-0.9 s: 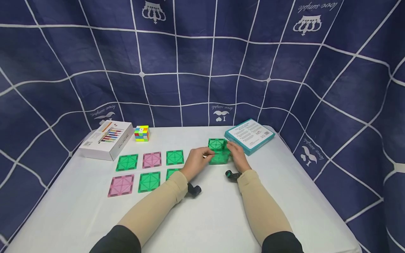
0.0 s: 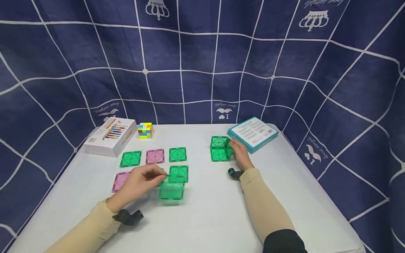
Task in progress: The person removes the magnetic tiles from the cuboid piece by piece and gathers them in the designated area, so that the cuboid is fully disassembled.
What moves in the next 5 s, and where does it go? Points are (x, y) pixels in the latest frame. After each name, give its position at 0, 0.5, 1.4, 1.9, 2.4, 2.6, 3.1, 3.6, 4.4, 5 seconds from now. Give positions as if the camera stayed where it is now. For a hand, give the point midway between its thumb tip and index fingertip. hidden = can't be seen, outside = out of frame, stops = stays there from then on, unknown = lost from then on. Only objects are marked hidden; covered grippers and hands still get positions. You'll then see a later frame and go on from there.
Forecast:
green square magnetic tile: (171, 190) (123, 206) (117, 207) (122, 205) stops
green square magnetic tile: (220, 142) (220, 142) (220, 142) (220, 142) (220, 142) (220, 142) (218, 143) (210, 140) (155, 199) (150, 203)
left hand: (162, 178) (112, 197) (109, 199) (125, 182) (200, 142) (209, 138) (212, 139) (201, 136) (144, 190) (141, 195)

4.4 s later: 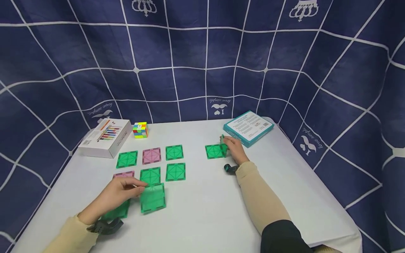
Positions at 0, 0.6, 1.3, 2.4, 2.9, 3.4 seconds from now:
green square magnetic tile: (215, 151) (215, 151) (215, 151) (210, 153) (198, 158) (175, 195)
left hand: (141, 189) (139, 195) (157, 176) (204, 155) (187, 153) (164, 189)

